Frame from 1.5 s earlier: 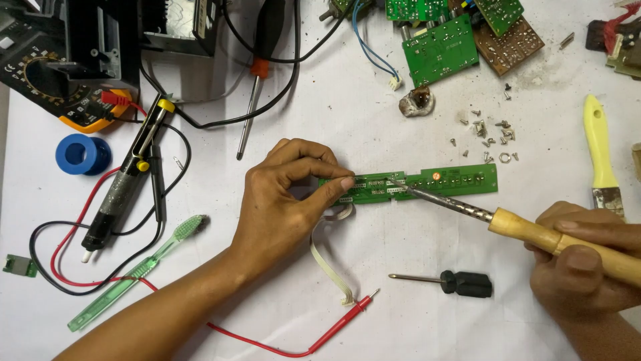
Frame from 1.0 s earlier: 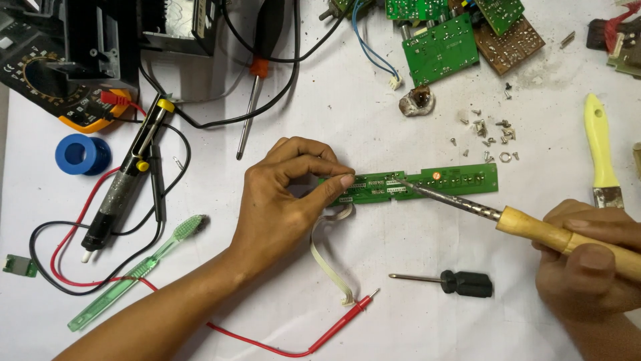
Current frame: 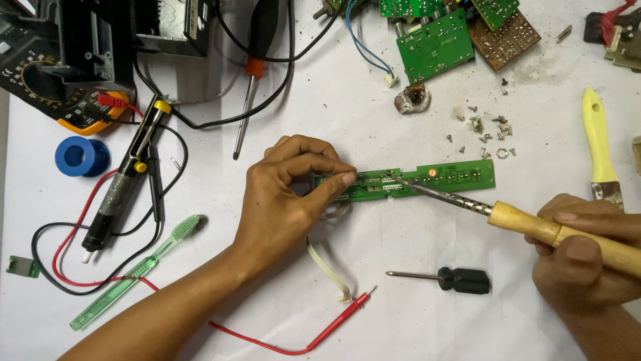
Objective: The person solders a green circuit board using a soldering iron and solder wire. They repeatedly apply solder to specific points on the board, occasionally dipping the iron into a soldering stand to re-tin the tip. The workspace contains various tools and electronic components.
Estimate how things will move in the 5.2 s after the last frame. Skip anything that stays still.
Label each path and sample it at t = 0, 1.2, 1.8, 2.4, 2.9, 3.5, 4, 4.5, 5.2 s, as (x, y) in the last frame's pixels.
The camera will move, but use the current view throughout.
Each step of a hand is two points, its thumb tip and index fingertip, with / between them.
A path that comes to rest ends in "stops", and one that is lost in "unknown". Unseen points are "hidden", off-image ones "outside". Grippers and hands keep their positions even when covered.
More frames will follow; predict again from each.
wooden-handled soldering iron: (521, 223) (520, 223) (529, 225) (521, 225) (520, 224) (519, 224) (521, 225) (522, 226) (553, 215)
right hand: (582, 235)/(570, 225) (582, 233)/(569, 228) (600, 241)/(581, 224) (586, 240)/(573, 228) (582, 237)/(574, 227) (581, 233)/(572, 230) (586, 242)/(573, 228) (590, 236)/(573, 225) (607, 218)/(577, 236)

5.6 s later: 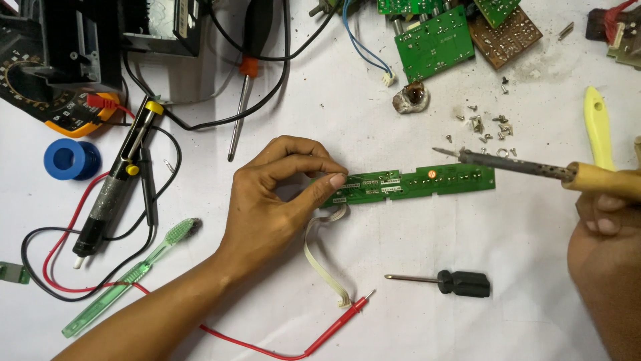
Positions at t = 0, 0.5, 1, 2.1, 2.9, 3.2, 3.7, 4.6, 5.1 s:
wooden-handled soldering iron: (595, 179) (565, 207) (551, 211) (544, 213) (542, 214) (543, 215) (546, 216) (539, 222) (537, 221)
thin piece of solder wire: (361, 175) (365, 179) (377, 182) stops
left hand: (340, 178)/(344, 170) (346, 182)/(349, 174) (360, 186)/(364, 176) stops
right hand: (605, 208)/(619, 167) (613, 211)/(610, 198) (598, 236)/(597, 220) (594, 231)/(590, 236) (588, 234)/(582, 233) (586, 232)/(590, 216) (590, 210)/(594, 226) (596, 223)/(571, 246) (612, 227)/(585, 216)

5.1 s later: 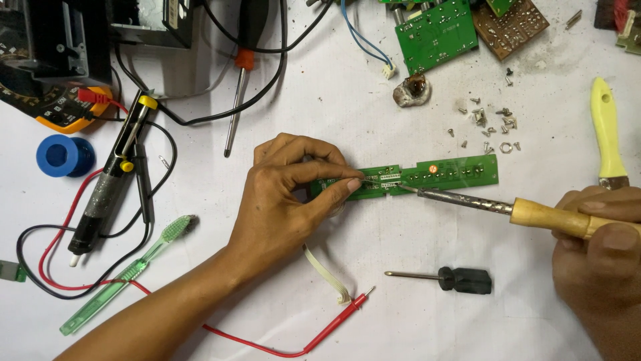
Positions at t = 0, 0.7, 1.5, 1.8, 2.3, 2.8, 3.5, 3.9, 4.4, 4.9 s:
wooden-handled soldering iron: (541, 217) (541, 217) (542, 217) (541, 217) (545, 218) (553, 213) (610, 122) outside (554, 113) (547, 115)
thin piece of solder wire: (376, 179) (376, 180) (376, 179) (375, 179) (374, 178) (372, 177) (375, 127) (393, 81) (393, 87) (391, 81)
left hand: (359, 184)/(361, 175) (358, 185)/(362, 174) (357, 183)/(361, 174) (357, 184)/(361, 173) (354, 182)/(357, 173) (353, 181)/(357, 172) (347, 131)/(348, 122) (370, 88)/(371, 75) (370, 93)/(376, 83) (369, 86)/(372, 77)
right hand: (618, 222)/(590, 212) (620, 218)/(593, 215) (605, 216)/(565, 239) (615, 213)/(592, 217) (614, 220)/(576, 235) (611, 218)/(587, 236) outside outside (617, 110)/(620, 109) (605, 119)/(616, 111)

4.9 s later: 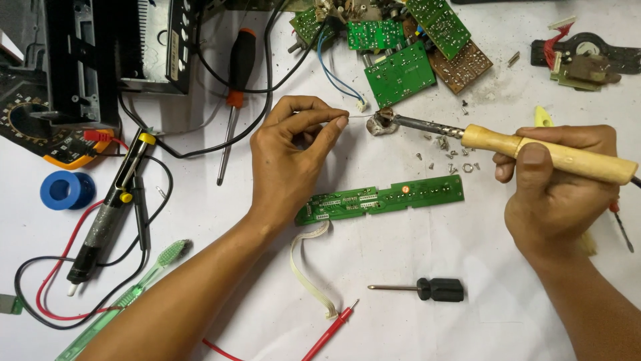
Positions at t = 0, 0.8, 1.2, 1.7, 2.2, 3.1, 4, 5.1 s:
wooden-handled soldering iron: (493, 141) (493, 143) (493, 141) (491, 142) (495, 143) (489, 147) (487, 149) (507, 141)
right hand: (534, 145)/(547, 137) (534, 145)/(546, 137) (534, 144)/(547, 138) (531, 144)/(544, 139) (538, 145)/(551, 139) (529, 149)/(544, 142) (526, 153)/(543, 143) (559, 139)/(557, 139)

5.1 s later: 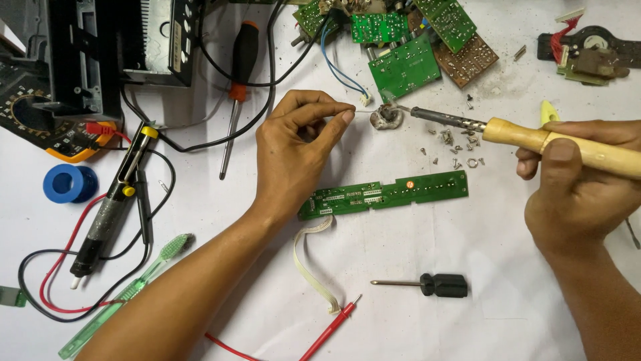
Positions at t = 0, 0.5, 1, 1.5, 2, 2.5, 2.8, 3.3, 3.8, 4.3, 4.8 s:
wooden-handled soldering iron: (513, 135) (518, 136) (516, 138) (517, 138) (517, 138) (516, 137) (515, 139) (518, 139) (520, 140) (552, 133) (545, 175)
thin piece of solder wire: (366, 111) (368, 112) (369, 114) (369, 111) (369, 113) (369, 114) (369, 113) (368, 108) (367, 109) (364, 106) (362, 150)
left hand: (349, 116)/(352, 107) (351, 115)/(355, 109) (354, 116)/(356, 112) (353, 114)/(357, 108) (355, 115)/(358, 110) (353, 116)/(357, 110) (353, 116)/(357, 111) (351, 111)/(353, 104) (350, 113)/(354, 105) (340, 111)/(342, 100) (331, 155)/(333, 140)
right hand: (566, 133)/(564, 133) (574, 135)/(568, 137) (570, 138)/(567, 139) (569, 140)/(566, 139) (570, 140)/(565, 139) (569, 142)/(565, 137) (570, 141)/(564, 139) (575, 146)/(568, 139) (577, 145)/(568, 141) (635, 138)/(592, 129) (611, 170)/(580, 170)

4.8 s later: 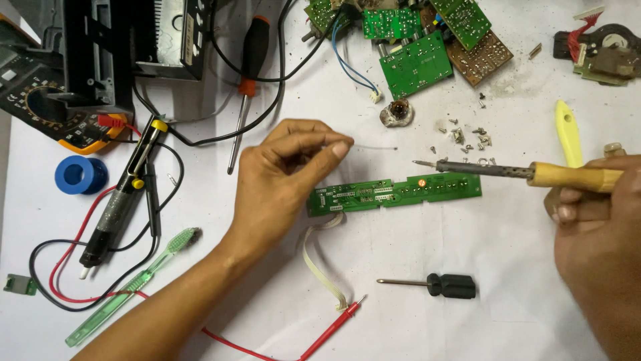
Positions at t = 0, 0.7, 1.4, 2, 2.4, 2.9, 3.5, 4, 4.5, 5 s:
wooden-handled soldering iron: (560, 176) (530, 212) (530, 215) (529, 214) (528, 214) (526, 214) (531, 215) (536, 213) (525, 218) (524, 217)
thin piece of solder wire: (375, 146) (373, 177) stops
left hand: (343, 150)/(346, 136) (354, 176)/(361, 169) stops
right hand: (631, 172)/(598, 172) (592, 210)/(569, 214) (593, 214)/(574, 216) (592, 214)/(573, 217) (591, 212)/(573, 216) (589, 217)/(569, 215) (596, 217)/(575, 220) (599, 210)/(579, 215) (589, 228)/(567, 219) (582, 217)/(564, 224)

